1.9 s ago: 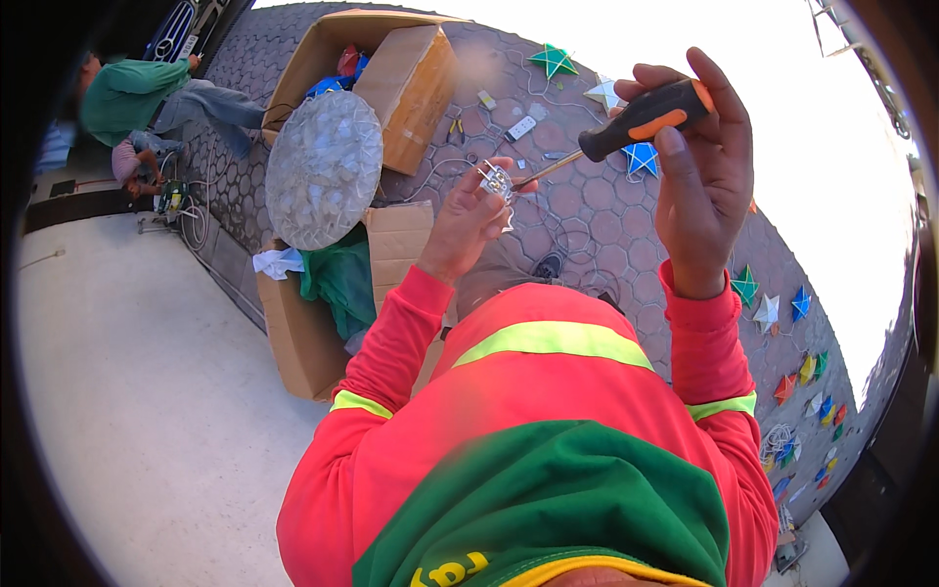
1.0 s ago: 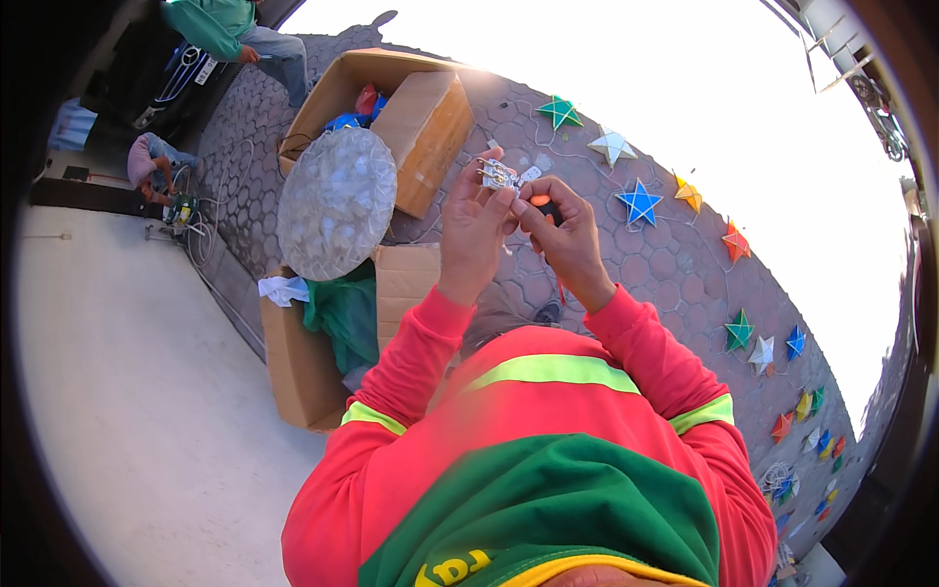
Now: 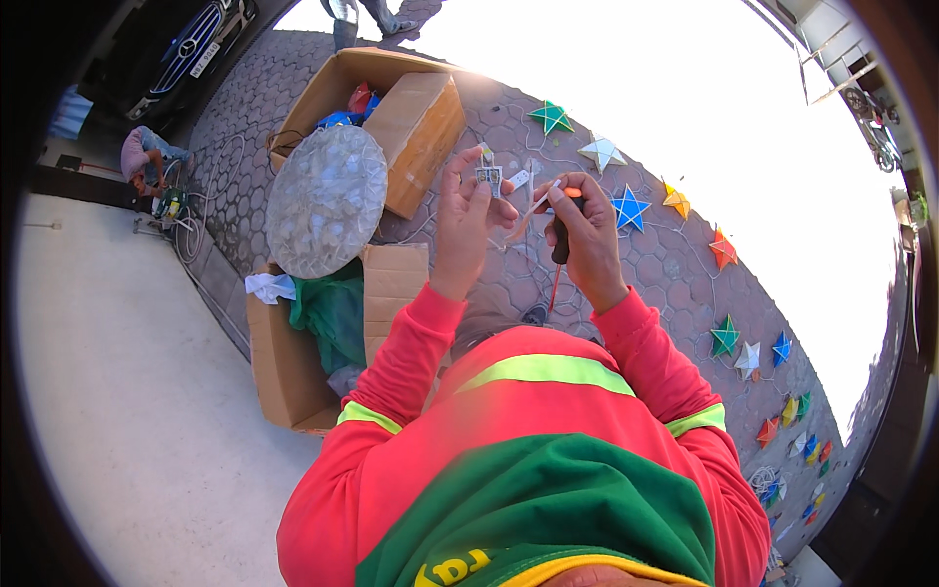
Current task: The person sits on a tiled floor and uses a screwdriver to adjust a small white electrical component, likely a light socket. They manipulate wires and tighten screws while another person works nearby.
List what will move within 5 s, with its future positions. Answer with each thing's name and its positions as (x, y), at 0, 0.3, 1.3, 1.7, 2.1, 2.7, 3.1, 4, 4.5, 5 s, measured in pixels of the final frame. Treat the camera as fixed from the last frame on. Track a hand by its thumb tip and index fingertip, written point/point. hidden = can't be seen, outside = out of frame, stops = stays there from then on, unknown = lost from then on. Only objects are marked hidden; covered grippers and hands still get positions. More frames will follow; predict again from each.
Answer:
black and orange screwdriver: (562, 242) (560, 246) (566, 224) (583, 201) (578, 210) (574, 220) (582, 214) (584, 255) (577, 253) (573, 214)
small white electrical plug: (489, 179) (504, 180) (519, 166) (527, 175) (532, 189) (530, 198) stops
short white two-strand wire: (528, 216) (529, 214) (531, 210) (534, 215) (535, 231) (530, 238) (524, 235) (531, 239) stops
left hand: (485, 186)/(475, 151) (497, 185)/(492, 149) (527, 191)/(531, 181) (531, 201)/(538, 199) (535, 214)/(540, 213) (530, 224)/(534, 221) (524, 223)/(525, 219) (530, 232)/(529, 227) (530, 227)/(530, 222) (534, 224)/(533, 220)
right hand: (555, 189)/(553, 190) (552, 195)/(548, 197) (537, 213)/(539, 207) (556, 194)/(553, 190) (552, 207)/(556, 200) (550, 220)/(557, 213) (549, 219)/(552, 208) (544, 227)/(546, 223) (545, 213)/(544, 212) (544, 210)/(543, 210)

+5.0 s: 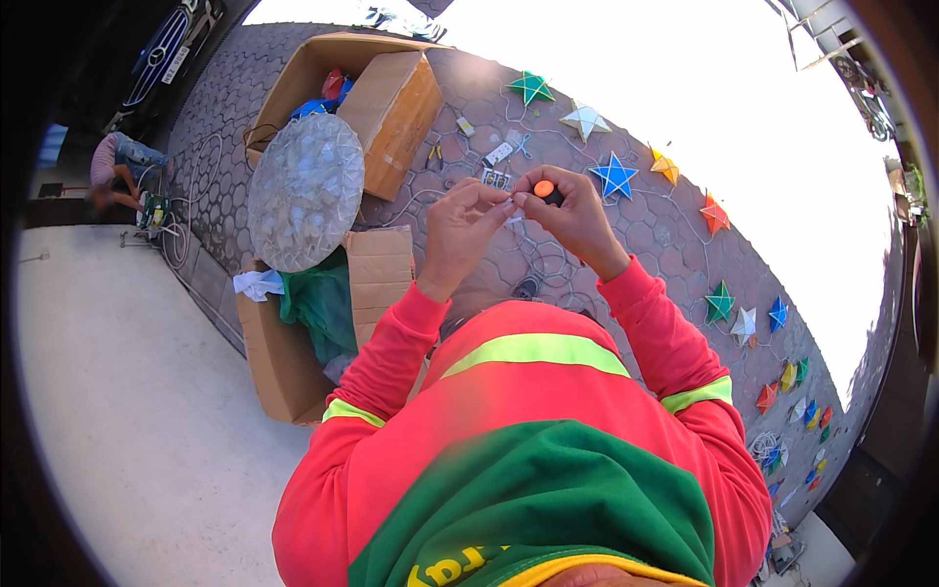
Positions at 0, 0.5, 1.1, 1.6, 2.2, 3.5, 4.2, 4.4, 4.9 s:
black and orange screwdriver: (549, 194) (550, 191) (547, 192) (547, 232) (548, 196) (541, 224) (549, 222) (539, 224) (538, 222)
small white electrical plug: (496, 179) (498, 179) (494, 173) (491, 170) (490, 177) (475, 185) (480, 183) stops
short white two-strand wire: (512, 217) (513, 217) (510, 214) (504, 218) (499, 221) (480, 229) stops
left hand: (508, 206)/(507, 202) (511, 206)/(509, 202) (507, 197)/(507, 190) (500, 193)/(501, 187) (496, 202)/(498, 199) (476, 207)/(481, 207) (480, 206)/(484, 206) (483, 206)/(487, 206) (475, 201)/(482, 202)
right hand: (517, 192)/(517, 191) (521, 194)/(520, 192) (522, 193)/(528, 190) (512, 194)/(514, 195) (514, 204)/(515, 186) (503, 219)/(502, 208) (511, 213)/(513, 200) (505, 213)/(508, 203) (507, 213)/(504, 200)

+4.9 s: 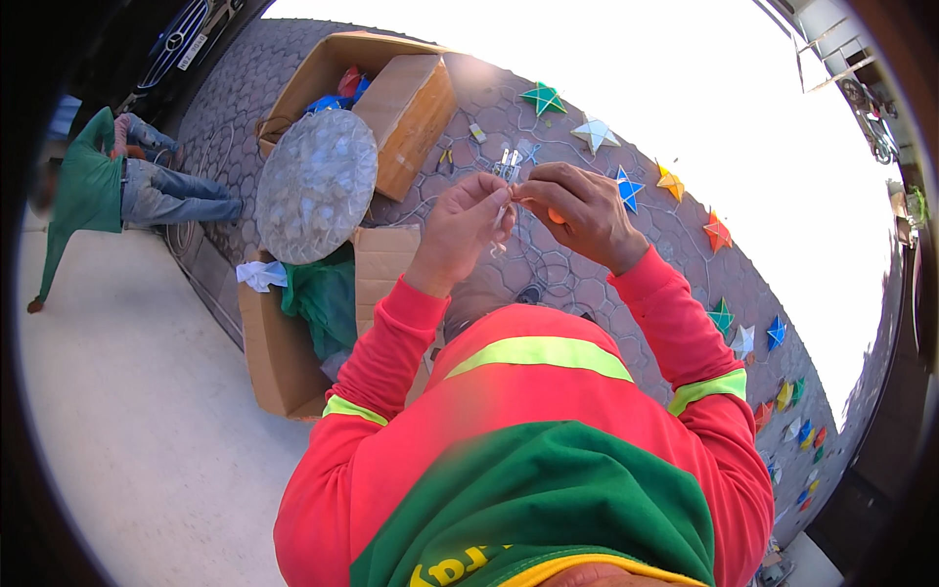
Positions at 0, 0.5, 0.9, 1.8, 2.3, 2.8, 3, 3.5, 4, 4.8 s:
black and orange screwdriver: (559, 214) (571, 227) (558, 198) (572, 236) (577, 203) (565, 226) (561, 201) (575, 216) (571, 234) (572, 222)
small white electrical plug: (506, 172) (499, 167) (499, 169) (513, 188) (510, 190) (524, 202) (518, 185) (519, 200) (525, 204) (513, 199)
short white two-strand wire: (500, 217) (501, 215) (502, 217) (510, 222) (503, 231) (512, 241) (521, 227) (510, 242) (513, 247) (504, 243)
left hand: (499, 191)/(506, 192) (502, 192)/(505, 191) (505, 196)/(506, 196) (514, 223)/(515, 215) (510, 218)/(517, 215) (523, 227)/(526, 226) (522, 218)/(522, 213) (521, 229)/(525, 231) (523, 233)/(527, 234) (512, 228)/(513, 231)
right hand: (529, 204)/(529, 190) (526, 208)/(531, 196) (524, 206)/(528, 198) (531, 209)/(533, 216) (538, 208)/(535, 198) (546, 220)/(546, 219) (538, 217)/(546, 216) (542, 218)/(540, 209) (546, 229)/(548, 224) (537, 225)/(533, 216)

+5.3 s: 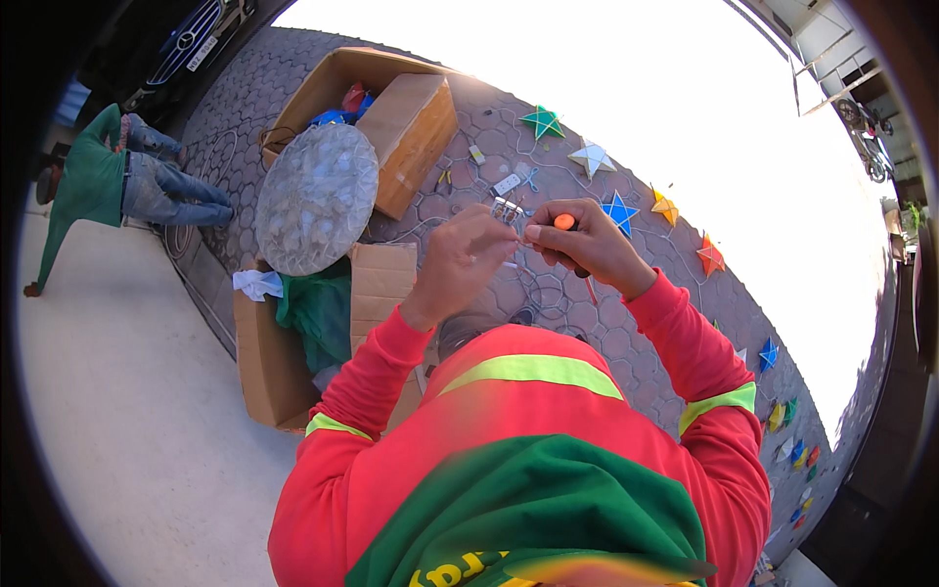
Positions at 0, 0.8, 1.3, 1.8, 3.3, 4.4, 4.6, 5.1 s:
black and orange screwdriver: (575, 255) (577, 234) (571, 257) (547, 226) (557, 211) (553, 240) (546, 236) (545, 239)
small white electrical plug: (506, 211) (497, 198) (508, 188) (500, 157) (513, 177) (507, 194) (502, 186) (497, 182)
short white two-strand wire: (511, 260) (506, 241) (519, 237) (522, 206) (533, 192) (524, 215) (518, 211) (514, 210)
left hand: (510, 247)/(508, 242) (504, 229)/(507, 227) (516, 220)/(517, 212) (519, 186)/(520, 173) (505, 209)/(511, 201) (494, 206)/(493, 178) (493, 199)/(489, 170) (491, 198)/(485, 171)
right hand: (531, 243)/(534, 239) (538, 230)/(541, 222) (535, 225)/(537, 226) (509, 223)/(520, 204) (533, 184)/(542, 181) (527, 219)/(533, 211) (518, 220)/(523, 212) (515, 224)/(522, 216)

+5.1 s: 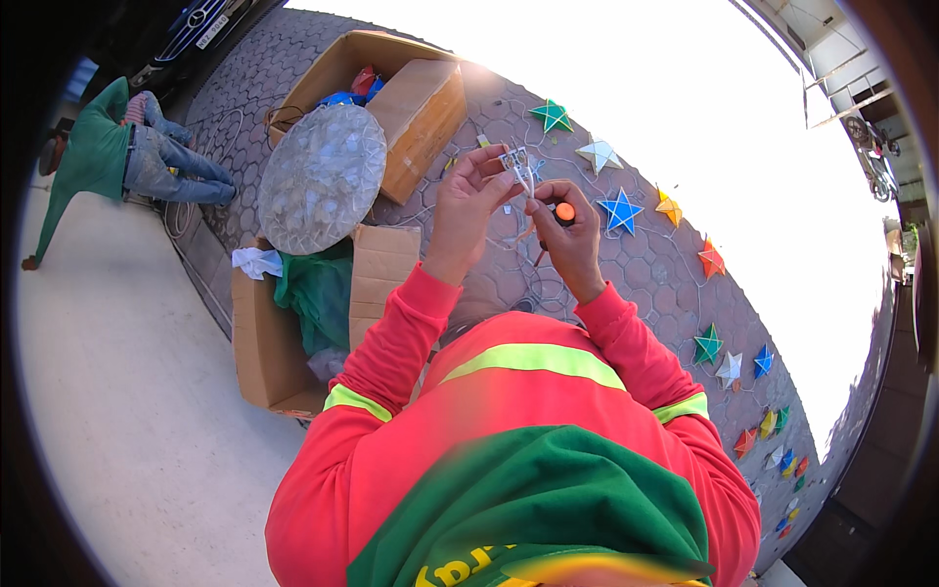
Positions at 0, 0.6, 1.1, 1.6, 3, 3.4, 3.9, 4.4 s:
black and orange screwdriver: (559, 222) (563, 218) (561, 217) (554, 218) (553, 194) (560, 195) (565, 196) (577, 203)
small white electrical plug: (515, 161) (518, 160) (519, 159) (517, 156) (523, 191) (527, 194) (531, 185) (533, 194)
short white two-strand wire: (530, 191) (531, 189) (528, 189) (522, 191) (513, 222) (520, 220) stops
left hand: (508, 176)/(503, 150) (515, 175)/(506, 148) (516, 175)/(506, 147) (514, 175)/(506, 144) (523, 198)/(525, 183) (527, 201)/(526, 180) stops
right hand: (530, 205)/(537, 197) (532, 204)/(541, 198) (529, 207)/(537, 199) (524, 207)/(530, 200) (543, 190)/(534, 181) (546, 197)/(541, 182) (546, 197)/(548, 180) (557, 200)/(539, 183)

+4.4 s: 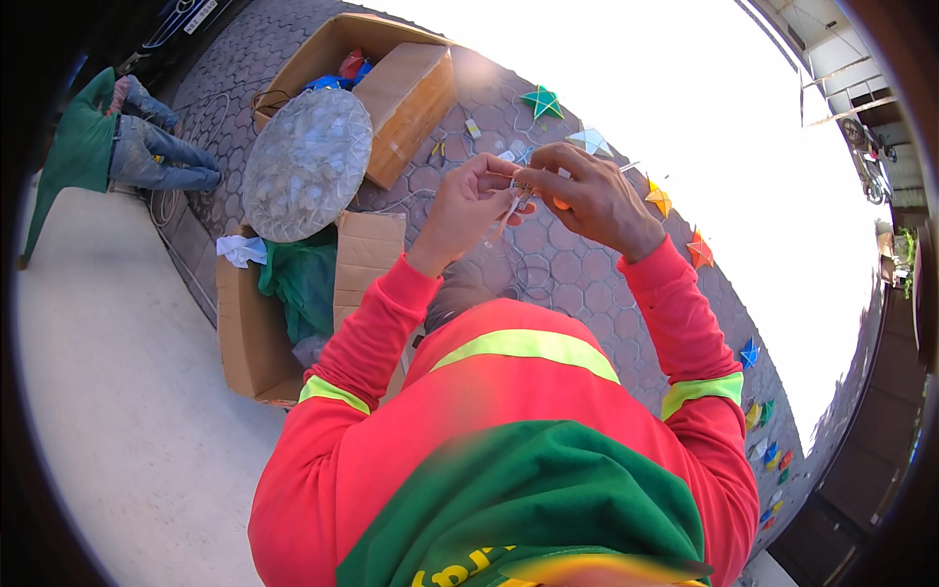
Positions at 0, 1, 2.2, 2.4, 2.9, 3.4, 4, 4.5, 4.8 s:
black and orange screwdriver: (566, 198) (602, 154) (605, 169) (604, 169) (557, 207) (564, 235) (578, 193) (614, 145) (617, 152)
short white two-strand wire: (509, 211) (501, 227) (503, 233) (504, 233) (515, 221) (528, 197) (525, 207) stops
left hand: (518, 190)/(519, 174) (513, 208)/(519, 195) (518, 210)/(522, 197) (518, 211)/(521, 197) (522, 203)/(524, 185) (519, 193)/(524, 179) (517, 183)/(524, 169) (519, 190)/(533, 180) (517, 183)/(532, 174)
right hand: (545, 195)/(527, 177) (546, 204)/(536, 192) (542, 207)/(537, 197) (542, 207)/(537, 197) (542, 202)/(538, 189) (531, 194)/(533, 194) (551, 187)/(544, 169) stops

